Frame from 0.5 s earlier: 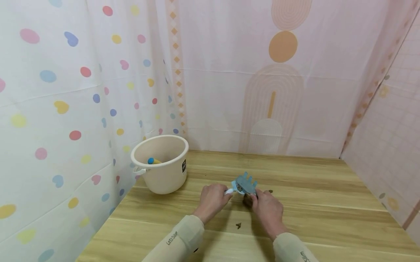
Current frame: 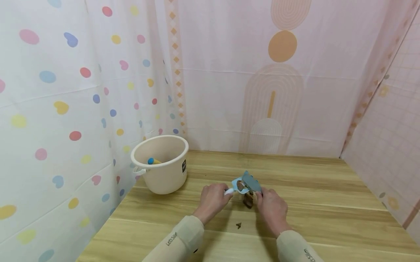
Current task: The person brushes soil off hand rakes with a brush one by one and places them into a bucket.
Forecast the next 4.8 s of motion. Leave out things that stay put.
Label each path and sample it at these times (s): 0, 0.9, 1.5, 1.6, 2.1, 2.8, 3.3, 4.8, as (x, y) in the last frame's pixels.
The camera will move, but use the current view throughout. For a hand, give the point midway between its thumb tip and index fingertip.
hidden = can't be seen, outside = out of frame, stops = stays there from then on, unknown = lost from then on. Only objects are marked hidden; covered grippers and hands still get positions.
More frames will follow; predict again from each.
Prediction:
gray-blue scrub brush: (256, 188) (253, 189) (252, 190) (252, 190) (248, 191) (256, 187) (256, 190) (264, 186)

